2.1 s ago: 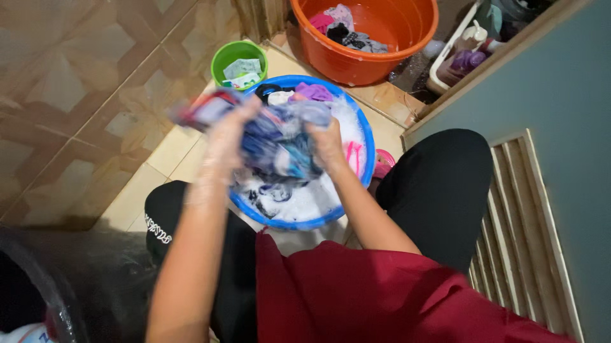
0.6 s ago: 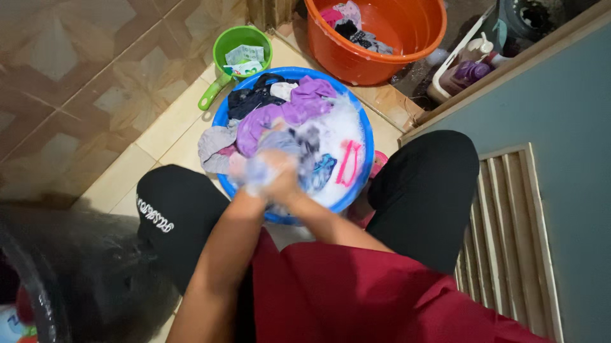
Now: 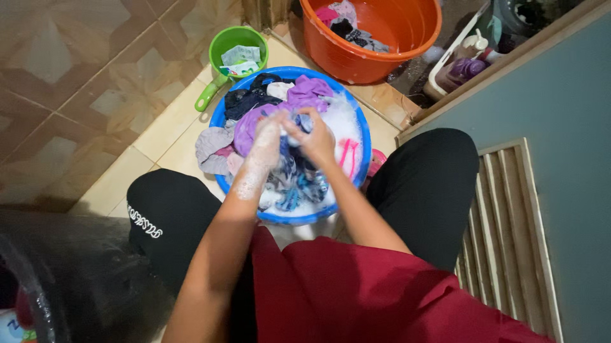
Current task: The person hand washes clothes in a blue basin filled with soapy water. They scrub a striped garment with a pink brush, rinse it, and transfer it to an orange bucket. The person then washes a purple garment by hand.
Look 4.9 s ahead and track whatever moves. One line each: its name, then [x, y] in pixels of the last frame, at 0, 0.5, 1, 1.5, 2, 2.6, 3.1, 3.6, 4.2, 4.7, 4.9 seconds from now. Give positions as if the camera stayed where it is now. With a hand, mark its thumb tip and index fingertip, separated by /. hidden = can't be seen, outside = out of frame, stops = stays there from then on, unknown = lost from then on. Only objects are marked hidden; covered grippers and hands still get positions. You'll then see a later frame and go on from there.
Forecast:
blue striped patterned garment: [296, 162] [291, 154] [292, 158] [294, 133] [305, 159] [301, 152] [282, 151] [312, 118] [291, 107] [289, 132] [287, 134]
left hand: [281, 113]/[285, 118] [277, 108]/[282, 111] [292, 124]/[296, 124] [243, 86]/[247, 91] [285, 123]/[296, 125] [300, 113]/[304, 113] [288, 110]/[301, 114] [326, 146]/[321, 146] [267, 81]/[272, 82] [301, 118]/[303, 116] [300, 118]/[303, 114]
right hand: [281, 131]/[292, 124] [278, 141]/[280, 129] [262, 144]/[278, 141] [333, 98]/[330, 93] [288, 121]/[295, 124] [302, 121]/[305, 109] [268, 154]/[273, 149] [295, 64]/[301, 55] [303, 130]/[316, 114] [294, 131]/[300, 126] [295, 132]/[299, 130]

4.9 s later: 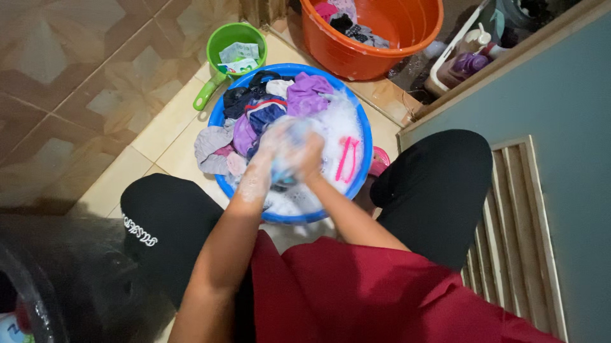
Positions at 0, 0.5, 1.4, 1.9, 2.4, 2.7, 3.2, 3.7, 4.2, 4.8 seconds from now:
blue striped patterned garment: [283, 135] [275, 138] [301, 129] [278, 164] [296, 150] [303, 140] [295, 130] [304, 136] [303, 143] [278, 142]
left hand: [295, 119]/[298, 115] [308, 152]/[290, 136] [303, 120]/[309, 97] [271, 137]/[275, 136] [296, 117]/[312, 116] [244, 115]/[265, 113] [247, 133]/[253, 132] [296, 155]/[291, 137] [304, 131]/[306, 129] [279, 119]/[290, 117]
right hand: [291, 133]/[295, 131] [325, 106]/[318, 118] [304, 137]/[293, 135] [297, 123]/[277, 126] [298, 127]/[278, 129] [309, 118]/[290, 121] [358, 102]/[337, 104] [316, 106]/[305, 105] [315, 112]/[310, 102] [284, 138]/[290, 123]

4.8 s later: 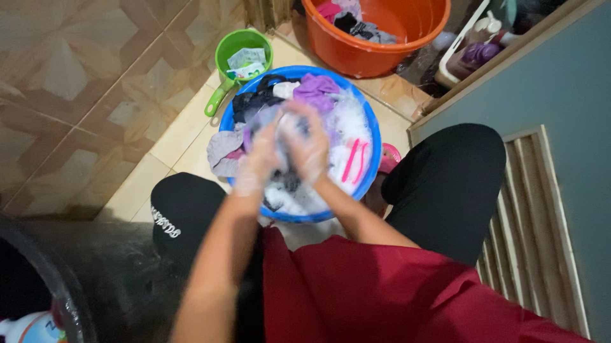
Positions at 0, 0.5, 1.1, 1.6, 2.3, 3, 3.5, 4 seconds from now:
blue striped patterned garment: [284, 138] [301, 175] [304, 152] [291, 130] [307, 148] [277, 118] [305, 142] [293, 129]
left hand: [285, 115]/[295, 113] [292, 139]/[298, 136] [292, 125]/[299, 123] [279, 104]/[287, 105] [297, 133]/[301, 133] [263, 103]/[269, 101] [299, 126]/[306, 127] [304, 131]/[310, 133]
right hand: [290, 134]/[295, 119] [284, 161]/[286, 156] [297, 111]/[297, 98] [283, 145]/[294, 129] [307, 128]/[311, 133] [308, 128]/[312, 119] [296, 123]/[303, 122] [352, 92]/[353, 100]

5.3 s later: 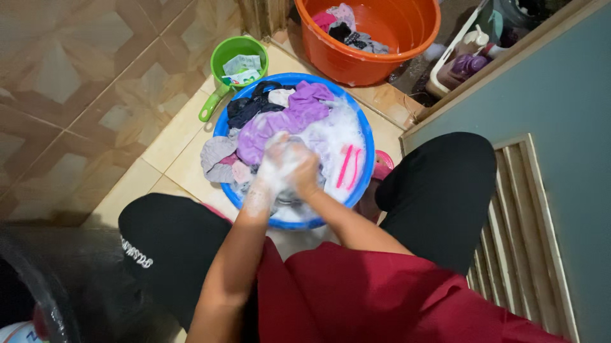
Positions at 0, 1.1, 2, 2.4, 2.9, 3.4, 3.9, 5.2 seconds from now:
blue striped patterned garment: [289, 171] [279, 119] [307, 97] [275, 98] [294, 127] [285, 120] [292, 124] [287, 79]
left hand: [286, 141]/[292, 138] [262, 121]/[263, 109] [320, 127]/[309, 101] [289, 115]/[281, 118] [315, 134]/[320, 136] [309, 133]/[302, 131] [304, 142]/[312, 139] [275, 103]/[268, 105]
right hand: [282, 154]/[288, 157] [317, 114]/[322, 102] [298, 61]/[290, 67] [264, 128]/[293, 87] [291, 111]/[275, 76] [277, 102]/[278, 97] [311, 93]/[264, 59] [283, 115]/[291, 104]

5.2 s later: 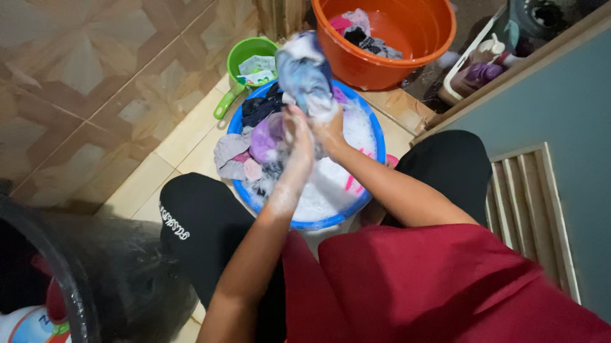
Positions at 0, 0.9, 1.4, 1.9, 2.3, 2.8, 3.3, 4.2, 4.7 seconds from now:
blue striped patterned garment: [305, 81] [310, 129] [369, 25] [384, 31] stops
purple garment: [269, 136] [269, 136] [269, 136] [287, 121] [298, 135] [295, 94] [288, 110] [290, 123] [287, 133]
pale green garment: hidden hidden hidden hidden hidden [304, 138] [300, 151] [299, 167] [290, 173]
left hand: [291, 104]/[283, 106] [292, 124]/[295, 126] [247, 104]/[235, 111] [245, 121]/[223, 123] [254, 126]/[234, 123] [297, 121]/[279, 101] [262, 105]/[257, 100] [276, 113]/[281, 111] [280, 121]/[278, 125]
right hand: [299, 116]/[307, 106] [309, 120]/[298, 125] [397, 34]/[379, 36] [293, 142]/[302, 118] [307, 167]/[316, 152] [316, 99]/[323, 80] [311, 88]/[307, 103] [305, 132]/[311, 132] [311, 136]/[298, 138]

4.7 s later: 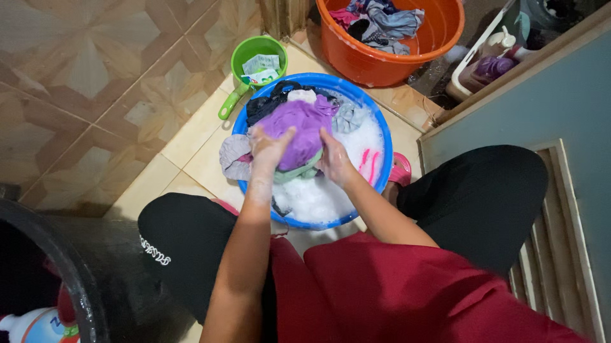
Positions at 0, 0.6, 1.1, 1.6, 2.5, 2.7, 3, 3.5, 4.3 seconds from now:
purple garment: [296, 130] [297, 99] [315, 51] [276, 57] [276, 133] stops
pale green garment: [299, 170] [309, 155] [317, 149] [324, 153] [331, 145] [335, 135] [324, 143] [321, 163] [326, 186]
left hand: [287, 118]/[286, 122] [268, 69]/[271, 74] [239, 17]/[245, 26] [231, 26]/[237, 36] [332, 114]/[330, 120] [318, 89]/[322, 107] [308, 115]/[325, 123] [316, 132]/[327, 130] [317, 156]/[332, 157]
right hand: [319, 131]/[306, 134] [332, 131]/[327, 135] [335, 140]/[330, 146] [322, 169]/[336, 161] [337, 121]/[330, 124] [368, 101]/[354, 114] [335, 127]/[325, 126] [311, 136]/[318, 134] [313, 154]/[313, 146]

